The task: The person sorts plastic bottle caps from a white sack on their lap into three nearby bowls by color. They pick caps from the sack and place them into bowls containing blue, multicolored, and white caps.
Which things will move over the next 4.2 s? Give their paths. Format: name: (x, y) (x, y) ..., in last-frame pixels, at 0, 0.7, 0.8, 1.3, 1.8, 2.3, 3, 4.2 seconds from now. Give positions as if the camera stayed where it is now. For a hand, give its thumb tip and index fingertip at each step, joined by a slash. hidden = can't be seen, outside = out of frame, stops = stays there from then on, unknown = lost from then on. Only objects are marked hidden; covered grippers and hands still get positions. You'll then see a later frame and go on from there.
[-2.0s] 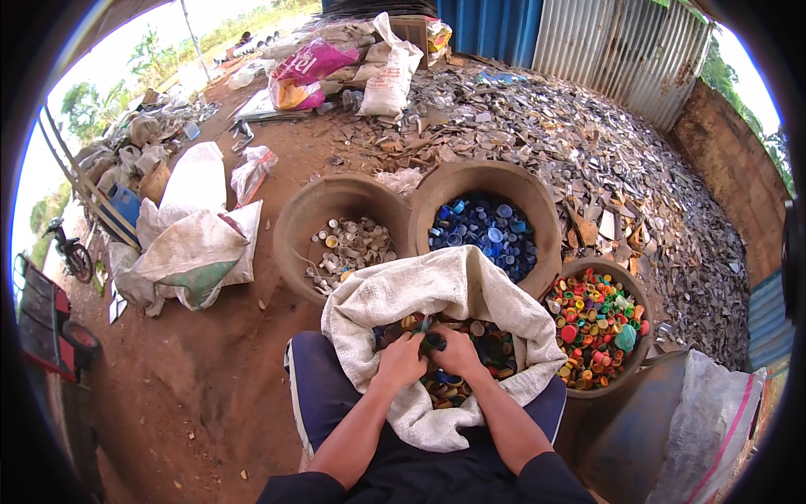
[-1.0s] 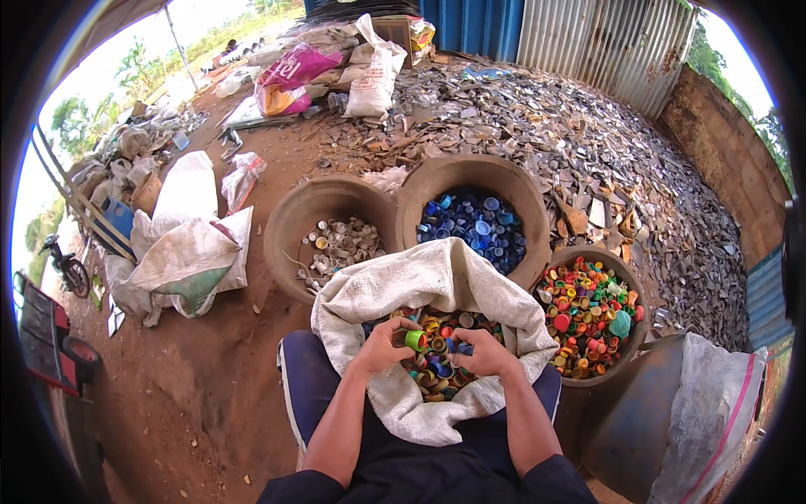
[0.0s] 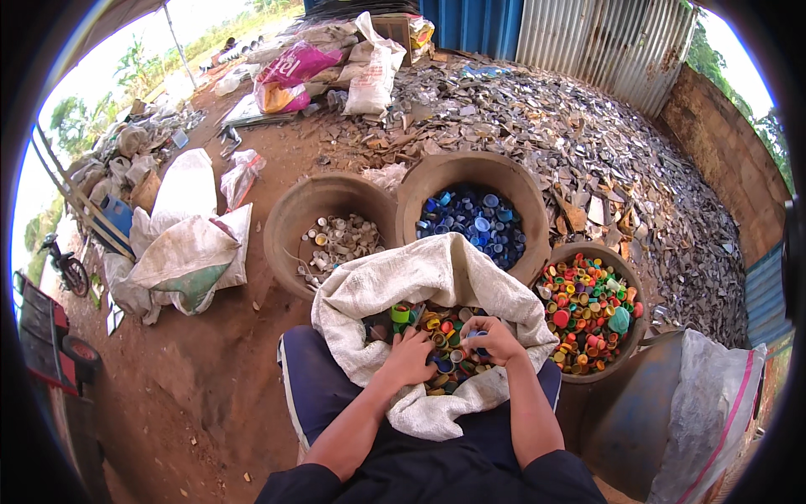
handful of blue bottle caps: (475, 336) (461, 348) (459, 350) (489, 343) (494, 334) (497, 327) (482, 326) (458, 336)
left hand: (430, 363)/(428, 351) (435, 359)/(438, 355) (438, 357)/(439, 354) (467, 380)/(467, 373) (452, 346)/(456, 339) (459, 372)/(454, 370) (467, 366)/(460, 352) (432, 343)/(438, 313)
right hand: (466, 345)/(466, 338) (451, 366)/(453, 360) (455, 358)/(456, 352) (498, 332)/(490, 322) (474, 353)/(475, 341) (485, 329)/(489, 328) (477, 331)/(482, 330) (463, 321)/(457, 314)

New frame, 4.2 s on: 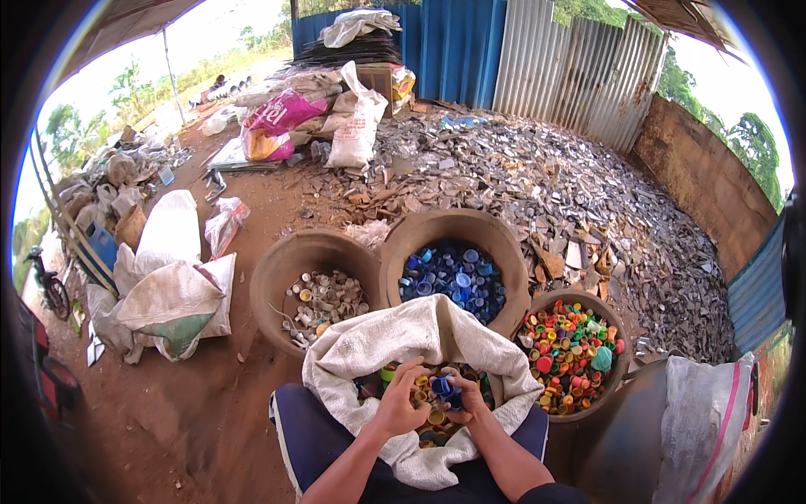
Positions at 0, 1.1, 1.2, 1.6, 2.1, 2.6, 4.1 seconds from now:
left hand: (422, 398)/(428, 370) (412, 418)/(407, 371) (412, 418)/(406, 372) (421, 405)/(418, 381) (427, 410)/(426, 390) (424, 403)/(429, 385) (419, 404)/(423, 394)
right hand: (451, 376)/(444, 369) (437, 376)/(445, 369) (439, 382)/(447, 373) (439, 382)/(443, 378) (440, 380)/(433, 387) (442, 372)/(423, 385) (435, 377)/(417, 395)

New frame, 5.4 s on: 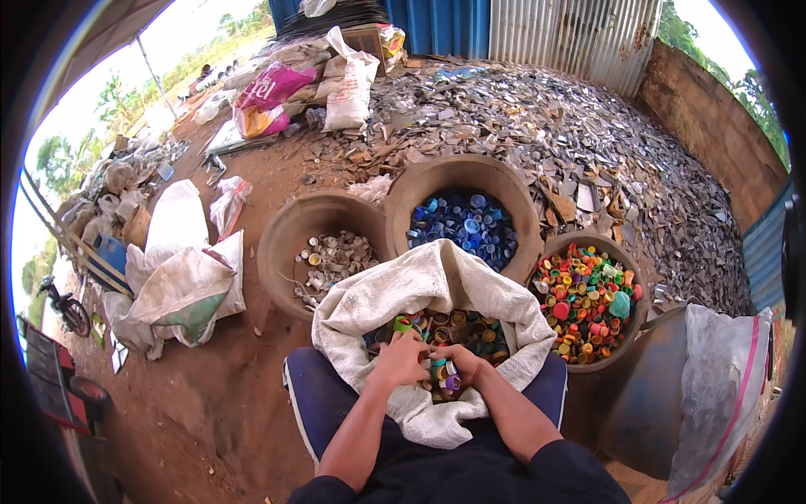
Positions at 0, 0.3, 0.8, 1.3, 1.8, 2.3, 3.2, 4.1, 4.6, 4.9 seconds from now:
handful of mixed-color bottle caps: (445, 372) (450, 365) (442, 350) (444, 350) (467, 343) (461, 342) (565, 319) hidden hidden hidden
white bottle cap: hidden (425, 351) (425, 343) (424, 333) (433, 342) hidden hidden hidden hidden hidden
left hand: (424, 379)/(423, 358) (433, 363)/(426, 340) (446, 356)/(438, 346) (416, 339)/(419, 334) (441, 340)/(441, 345) (435, 338)/(431, 343) (369, 303)/(367, 296) (393, 350)/(374, 311) (382, 319)/(382, 310) (390, 288)/(380, 286)
right hand: (431, 353)/(414, 349) (447, 347)/(418, 345) (439, 332)/(434, 328) (451, 323)/(440, 327) (478, 313)/(463, 314) (466, 315)/(452, 318) (580, 299)/(568, 293) (641, 310)/(629, 301) (558, 322)/(555, 316) (460, 336)/(460, 329)

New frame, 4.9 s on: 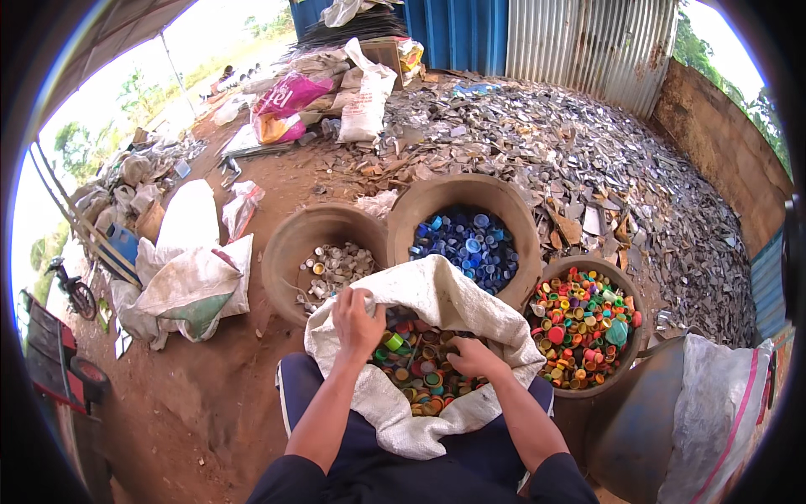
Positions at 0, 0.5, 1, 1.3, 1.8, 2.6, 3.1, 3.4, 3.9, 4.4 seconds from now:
handful of mixed-color bottle caps: hidden (422, 364) (430, 369) (423, 359) (435, 360) (430, 374) (433, 372) (435, 368) (438, 366) (447, 355)
light blue bottle cap: hidden hidden hidden hidden hidden hidden hidden (404, 354) (422, 350) (407, 359)
left hand: (381, 303)/(372, 301) (415, 392)/(421, 344) (423, 379)/(427, 347) (401, 360)/(411, 334) (429, 360)/(422, 342) (422, 351)/(428, 346) (415, 342)/(421, 336) (412, 345)/(419, 344) (424, 354)/(423, 348) (410, 349)/(420, 345)
right hand: (448, 355)/(450, 348) (430, 350)/(436, 348) (440, 345)/(430, 349) (454, 330)/(435, 334) (450, 330)/(429, 333) (430, 354)/(419, 343) (432, 357)/(420, 346) (440, 342)/(428, 339) (443, 334)/(429, 344) (460, 326)/(439, 335)

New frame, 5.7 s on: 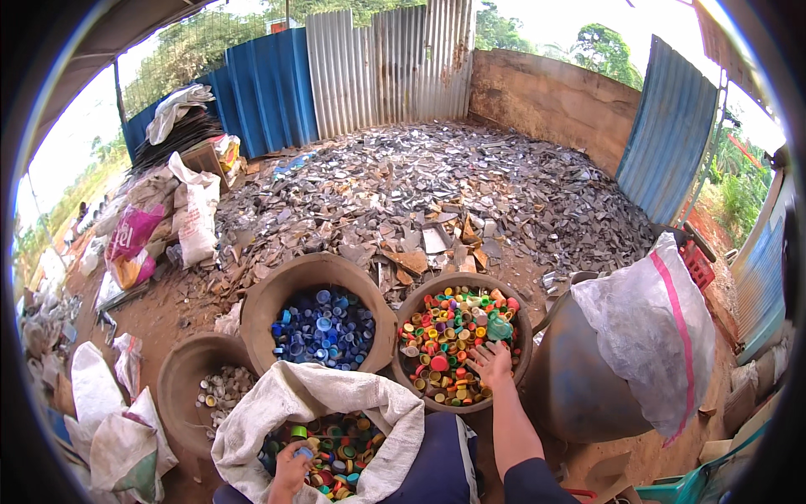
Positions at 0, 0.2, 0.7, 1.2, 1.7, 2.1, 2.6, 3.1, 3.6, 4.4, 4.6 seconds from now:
light blue bottle cap: (304, 454) (307, 452) (351, 452) hidden hidden hidden hidden hidden hidden hidden hidden
handful of mixed-color bottle caps: hidden hidden hidden hidden (339, 448) (342, 451) (322, 442) (330, 449) (336, 452) stops
left hand: (307, 456)/(309, 443) (310, 455)/(313, 441) (329, 471)/(312, 438) (310, 462)/(297, 438) (342, 477)/(309, 430) (342, 471)/(324, 435) (302, 456)/(290, 433) (314, 451)/(308, 439) (313, 455)/(310, 442) (318, 457)/(318, 444) (320, 462)/(322, 449)
right hand: (499, 341)/(487, 343) (442, 371)/(438, 370) (338, 436)/(333, 443) (333, 358)/(324, 361) (338, 431)/(348, 420) (337, 432)/(337, 441) (335, 409)/(317, 424) (325, 430)/(313, 426) (337, 432)/(317, 423) (337, 430)/(316, 426) (332, 434)/(317, 431)

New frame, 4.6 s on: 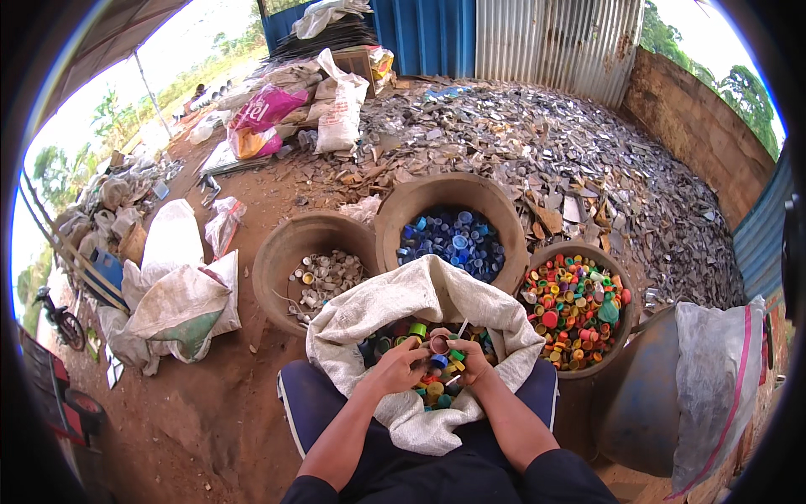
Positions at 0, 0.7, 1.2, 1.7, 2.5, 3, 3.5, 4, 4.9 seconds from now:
handful of mixed-color bottle caps: (447, 363) (445, 360) (450, 359) (438, 360) (466, 342) (472, 346) (557, 325) (595, 339) (591, 342)
dark blue bottle cap: (438, 362) (415, 357) hidden hidden hidden hidden hidden hidden hidden
thin white plastic stick: (462, 330) (464, 329) (464, 330) hidden hidden (305, 263) hidden hidden hidden
left hand: (424, 366)/(433, 354) (427, 365)/(422, 361) (438, 311)/(427, 286) (430, 330)/(430, 330) (448, 363)/(441, 365) (329, 304)/(336, 308) (397, 354)/(390, 340) (400, 364)/(389, 338) (406, 371)/(389, 331)
right hand: (452, 342)/(435, 335) (442, 344)/(434, 339) (442, 348)/(437, 344) (429, 366)/(420, 362) (469, 325)/(462, 323) (468, 325)/(462, 321) (569, 312)/(564, 309) (606, 334)/(599, 329) (603, 332)/(599, 333)

